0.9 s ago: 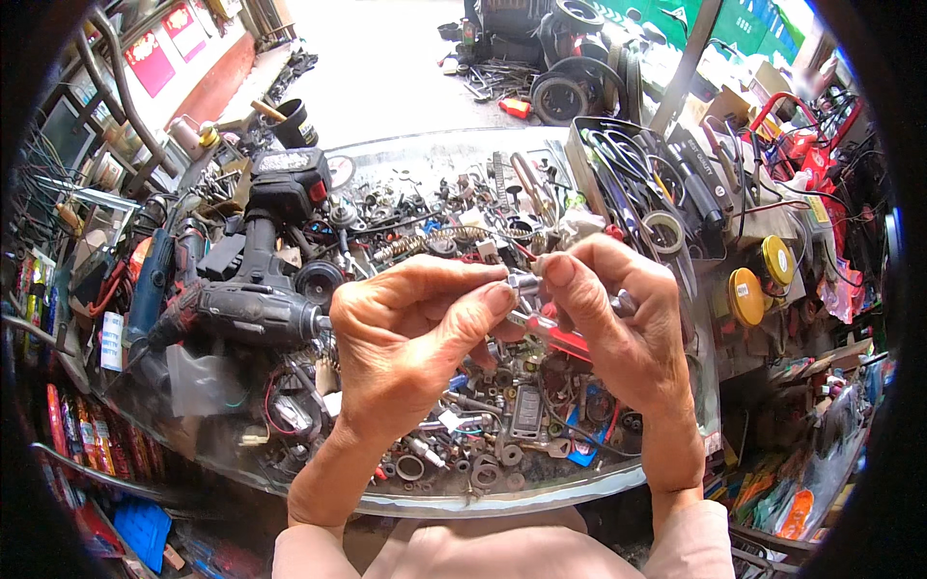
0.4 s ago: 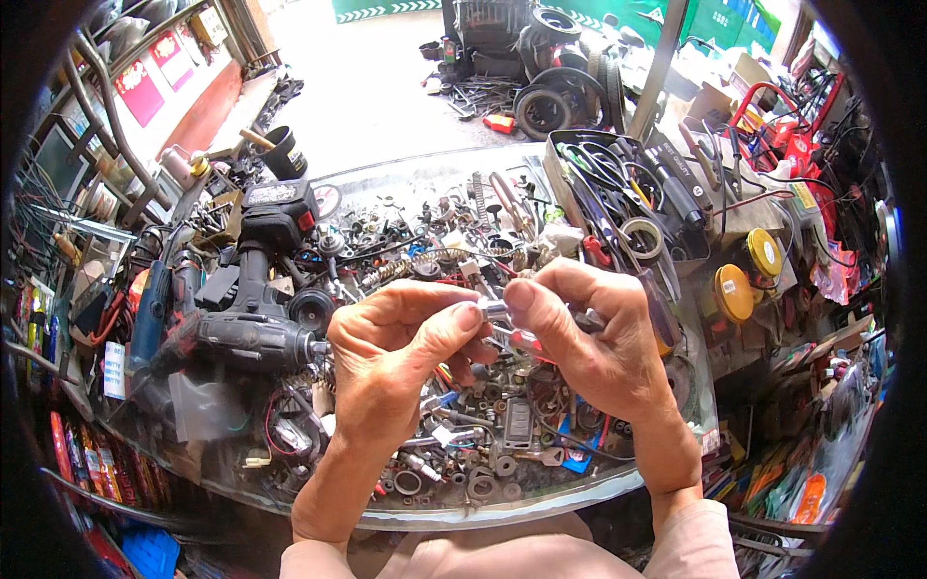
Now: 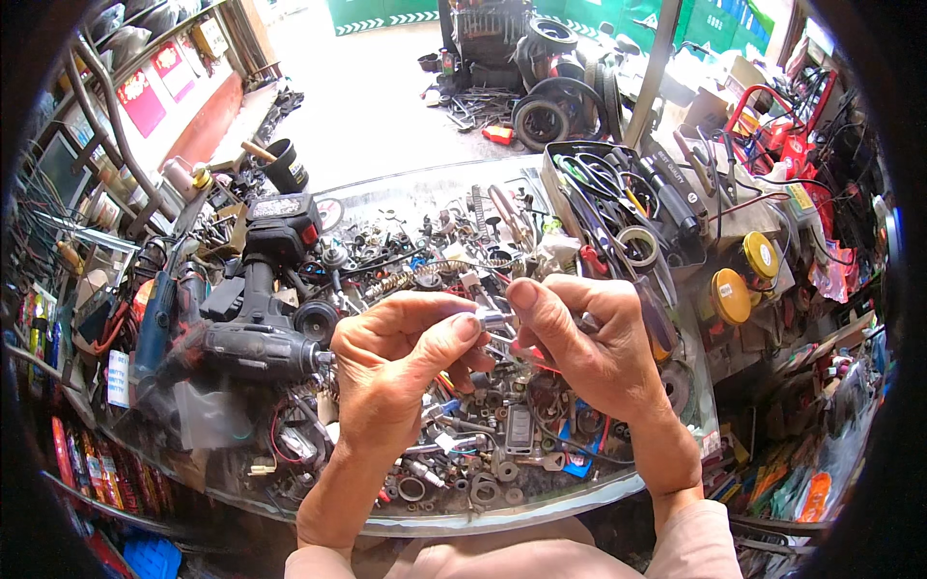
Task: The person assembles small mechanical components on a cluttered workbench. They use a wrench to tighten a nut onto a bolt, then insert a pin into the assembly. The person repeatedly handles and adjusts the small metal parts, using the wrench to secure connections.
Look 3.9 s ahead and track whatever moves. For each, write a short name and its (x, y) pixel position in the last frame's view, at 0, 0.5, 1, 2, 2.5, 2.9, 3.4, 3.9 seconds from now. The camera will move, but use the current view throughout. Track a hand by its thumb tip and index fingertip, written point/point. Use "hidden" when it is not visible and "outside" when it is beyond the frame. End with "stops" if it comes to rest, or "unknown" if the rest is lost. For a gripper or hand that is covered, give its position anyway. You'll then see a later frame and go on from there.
small silver metal cylinder: (492, 317) (492, 324) (528, 377) (689, 516) (709, 495) (690, 483) (647, 483) (652, 478)
slim steel hand tool: (587, 321) (586, 329) (627, 374) (732, 508) (745, 487) (728, 483) (694, 479) (696, 477)
left hand: (461, 319)/(466, 305) (473, 332)/(477, 316) (499, 377)/(503, 355) (673, 524)/(674, 508) (695, 502)/(698, 489) (675, 495)/(679, 480) (634, 491)/(634, 477) (637, 490)/(639, 477)
right hand: (505, 318)/(517, 323) (511, 318)/(517, 326) (546, 374)/(546, 392) (704, 518)/(697, 516) (720, 496)/(716, 493) (705, 483)/(696, 484) (660, 475)/(657, 475) (654, 482)/(652, 481)

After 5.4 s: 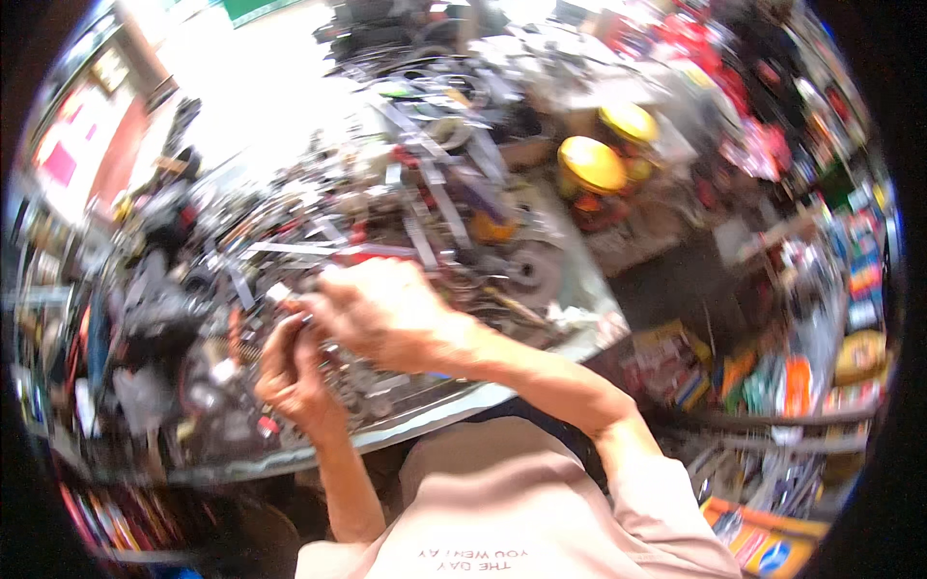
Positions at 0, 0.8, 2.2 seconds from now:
left hand: (305, 333)/(299, 318) (283, 323)/(280, 316) (322, 328)/(318, 319)
right hand: (315, 305)/(337, 300) (363, 340)/(387, 324) (534, 191)/(533, 190)

